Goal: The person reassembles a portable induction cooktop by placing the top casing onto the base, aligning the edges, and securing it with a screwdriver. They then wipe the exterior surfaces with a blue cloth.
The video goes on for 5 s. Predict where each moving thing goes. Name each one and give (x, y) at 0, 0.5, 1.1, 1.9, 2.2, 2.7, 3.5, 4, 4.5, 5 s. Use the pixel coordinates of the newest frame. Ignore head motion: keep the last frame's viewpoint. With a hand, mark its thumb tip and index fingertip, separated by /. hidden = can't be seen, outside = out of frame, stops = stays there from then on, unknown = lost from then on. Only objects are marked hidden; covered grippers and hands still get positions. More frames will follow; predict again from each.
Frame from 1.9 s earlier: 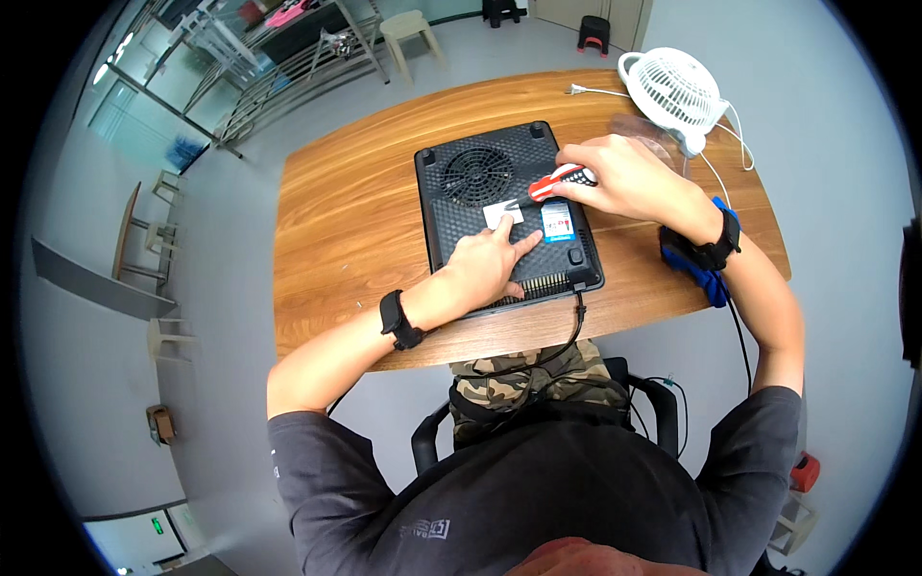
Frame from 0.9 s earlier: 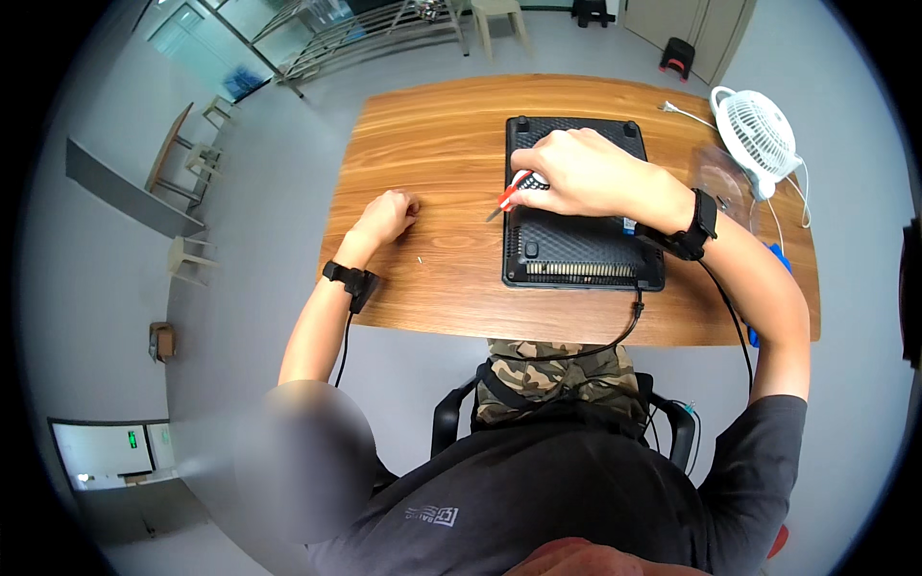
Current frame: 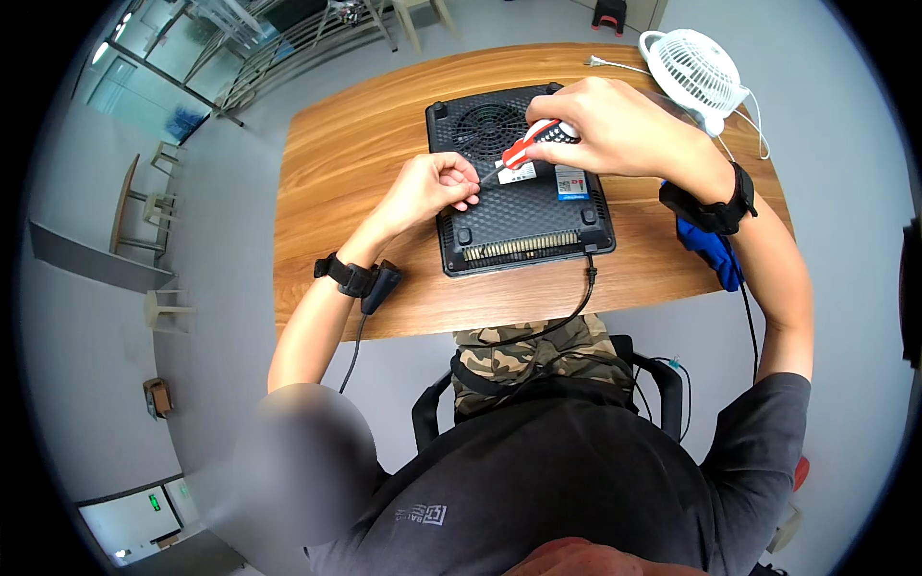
red and white screwdriver: (524, 148) (559, 151) (605, 139) (655, 195) (640, 200) (635, 200) (633, 206) (629, 189) (630, 192) (634, 198)
small metal screw: (478, 186) (495, 183) (515, 178) (619, 234) hidden hidden hidden hidden hidden hidden
left hand: (476, 186)/(475, 184) (491, 184)/(497, 177) (510, 177)/(519, 171) (618, 231)/(632, 217) (603, 235)/(614, 223) (608, 235)/(612, 225) (596, 227)/(607, 225) (632, 221)/(616, 190) (622, 225)/(604, 200) (628, 224)/(608, 201)
right hand: (536, 155)/(551, 128) (572, 153)/(582, 133) (622, 131)/(622, 111) (660, 194)/(672, 166) (644, 201)/(654, 173) (640, 203)/(655, 177) (640, 210)/(653, 183) (616, 198)/(644, 188) (634, 199)/(643, 180) (640, 198)/(640, 171)

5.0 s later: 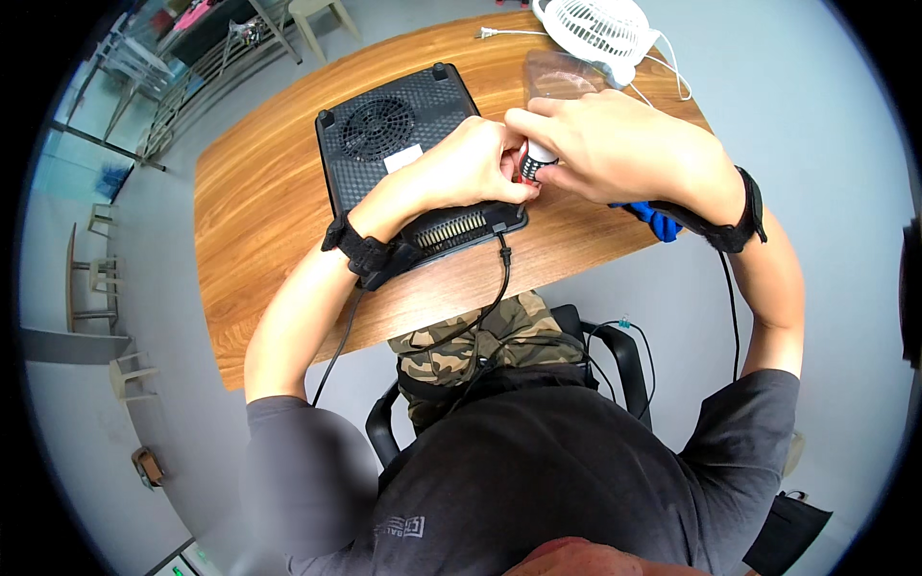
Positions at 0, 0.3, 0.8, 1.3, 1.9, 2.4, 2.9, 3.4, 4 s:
red and white screwdriver: (532, 167) (515, 160) (529, 165) (525, 163) (531, 164) (524, 164) (517, 160) (514, 155) (526, 161)
right hand: (534, 166)/(530, 137) (513, 162)/(530, 144) (528, 158)/(539, 141) (526, 161)/(528, 139) (523, 170)/(521, 137) (524, 169)/(523, 142) (513, 166)/(521, 135) (502, 158)/(521, 140) (510, 152)/(541, 136)

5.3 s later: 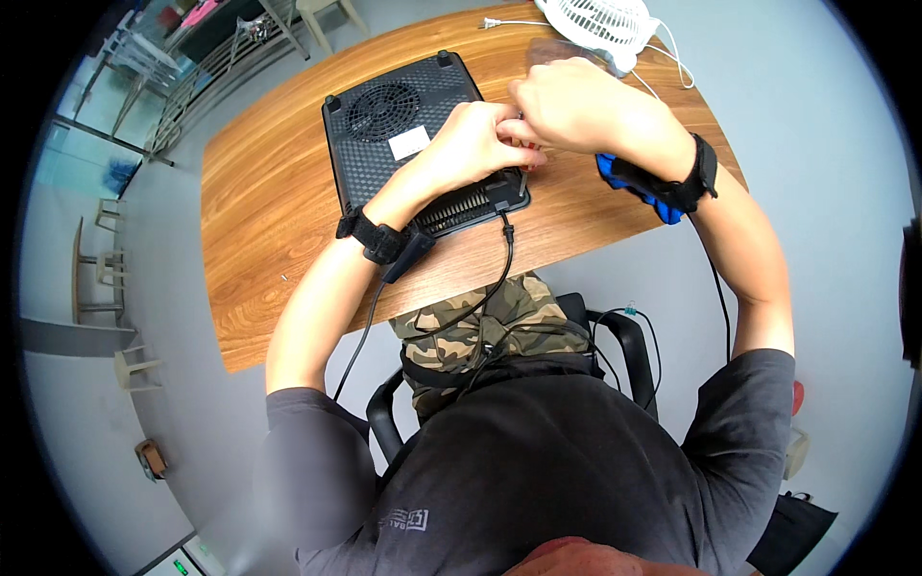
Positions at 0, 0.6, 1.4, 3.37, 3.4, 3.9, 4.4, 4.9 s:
red and white screwdriver: (527, 140) (521, 130) (530, 139) (527, 142) (527, 141) (541, 127) (423, 139) (297, 204)
left hand: (544, 163)/(533, 147) (534, 166)/(521, 153) (545, 173)/(522, 163) (533, 175)/(511, 163) (532, 176)/(511, 163) (540, 157)/(529, 146) (322, 206)/(324, 197) (291, 270)/(278, 276)
right hand: (510, 123)/(538, 117) (510, 135)/(548, 125) (538, 152)/(532, 121) (531, 157)/(547, 126) (528, 157)/(548, 128) (528, 140)/(555, 111) (414, 137)/(436, 98) (280, 217)/(295, 174)

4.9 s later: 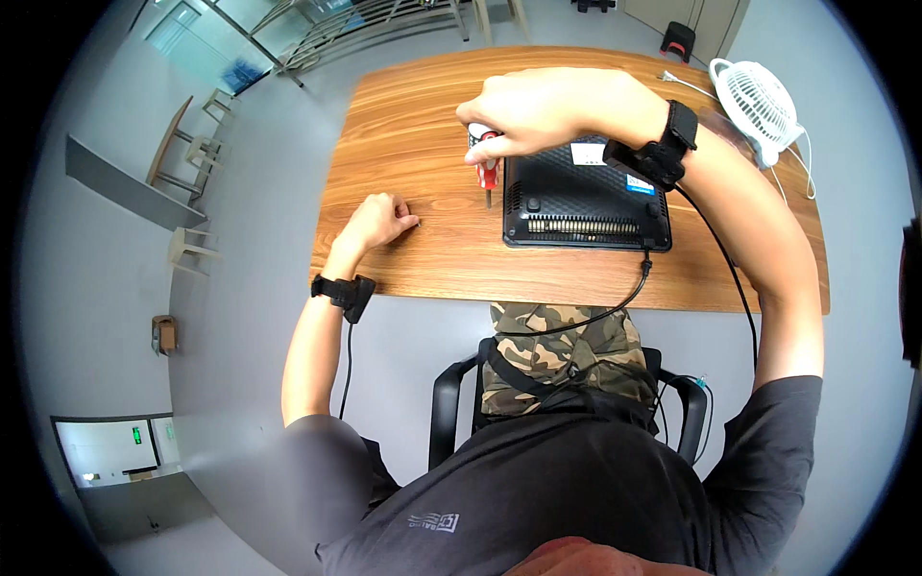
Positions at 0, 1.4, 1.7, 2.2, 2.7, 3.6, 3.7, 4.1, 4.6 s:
red and white screwdriver: (487, 160) (497, 166) (505, 171) (504, 171) (508, 176) (508, 178) (508, 180) (505, 184) (504, 187)
small metal screw: (418, 223) (491, 221) (496, 224) (495, 222) (497, 225) hidden hidden hidden hidden
left hand: (416, 222)/(400, 222) (487, 225)/(476, 221) (494, 228)/(480, 222) (496, 228)/(481, 222) (495, 229)/(481, 223) (510, 225)/(497, 222) (511, 226)/(497, 221) stops
right hand: (469, 163)/(491, 133) (487, 161)/(506, 138) (496, 165)/(515, 138) (496, 164)/(516, 140) (501, 167)/(520, 142) (494, 174)/(512, 143) (495, 171)/(512, 142) (493, 177)/(508, 149) (488, 184)/(504, 151)

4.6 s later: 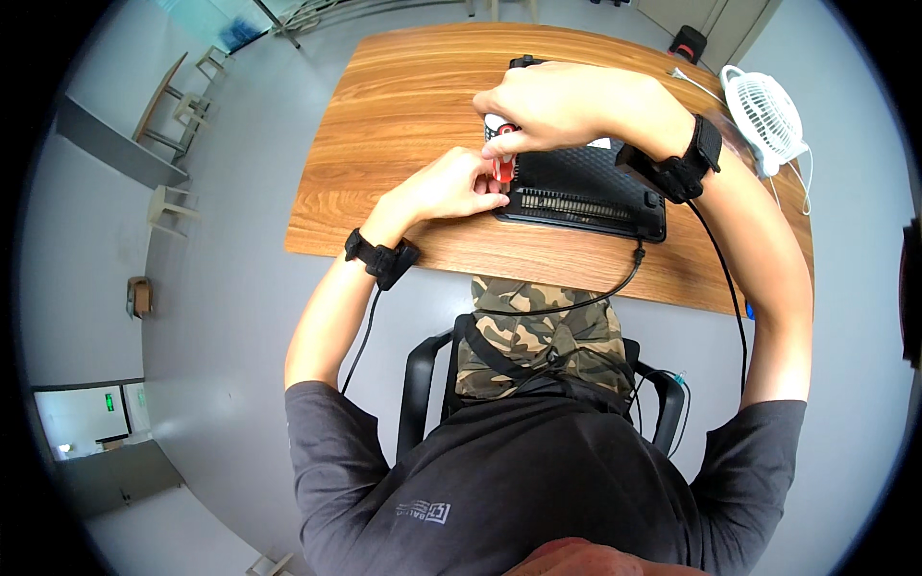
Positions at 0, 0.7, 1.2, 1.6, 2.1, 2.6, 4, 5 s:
left hand: (501, 204)/(496, 189) (513, 189)/(494, 166) (517, 183)/(499, 169) (518, 185)/(510, 173) (515, 179)/(496, 172) (514, 187)/(504, 173) (508, 177)/(494, 156) (516, 180)/(508, 160)
right hand: (489, 152)/(509, 120) (492, 152)/(513, 126) (496, 154)/(524, 123) (505, 157)/(532, 128) (504, 145)/(509, 123) (500, 151)/(519, 125) (491, 144)/(502, 124) (490, 153)/(529, 135)

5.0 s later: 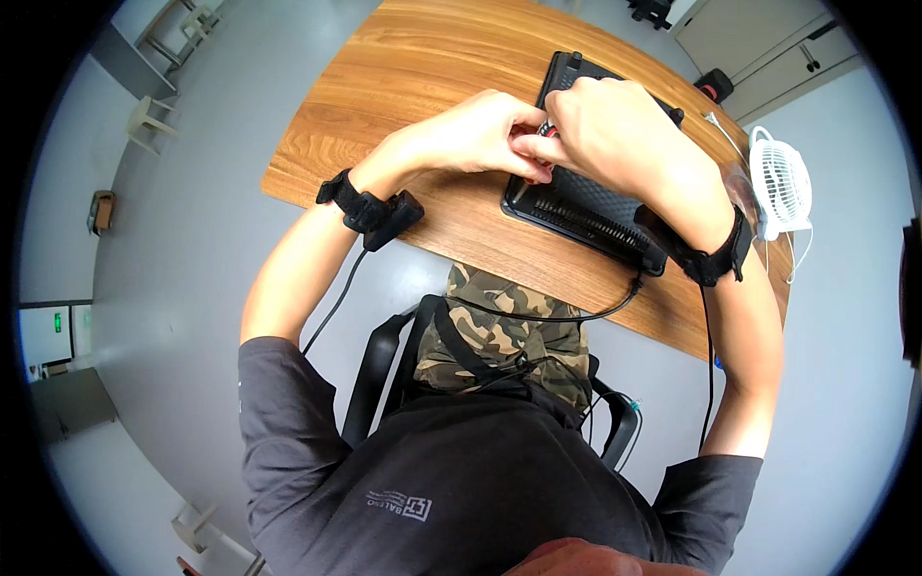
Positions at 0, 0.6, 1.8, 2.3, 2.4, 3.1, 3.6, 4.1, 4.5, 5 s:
red and white screwdriver: (545, 144) (544, 150) (536, 145) (548, 150) (544, 148) (550, 150) (547, 147) (546, 145) (568, 88) (426, 104)
left hand: (546, 180)/(539, 156) (545, 182)/(539, 159) (538, 175)/(532, 149) (542, 184)/(523, 159) (538, 182)/(519, 159) (543, 189)/(514, 162) (549, 191)/(531, 162) (544, 190)/(518, 165) (547, 139)/(539, 121) (433, 118)/(407, 109)
right hand: (531, 145)/(574, 138) (539, 149)/(564, 147) (519, 135)/(561, 132) (535, 152)/(576, 135) (534, 149)/(569, 130) (541, 155)/(563, 136) (527, 151)/(572, 150) (536, 156)/(564, 142) (560, 109)/(588, 77) (733, 292)/(744, 274)

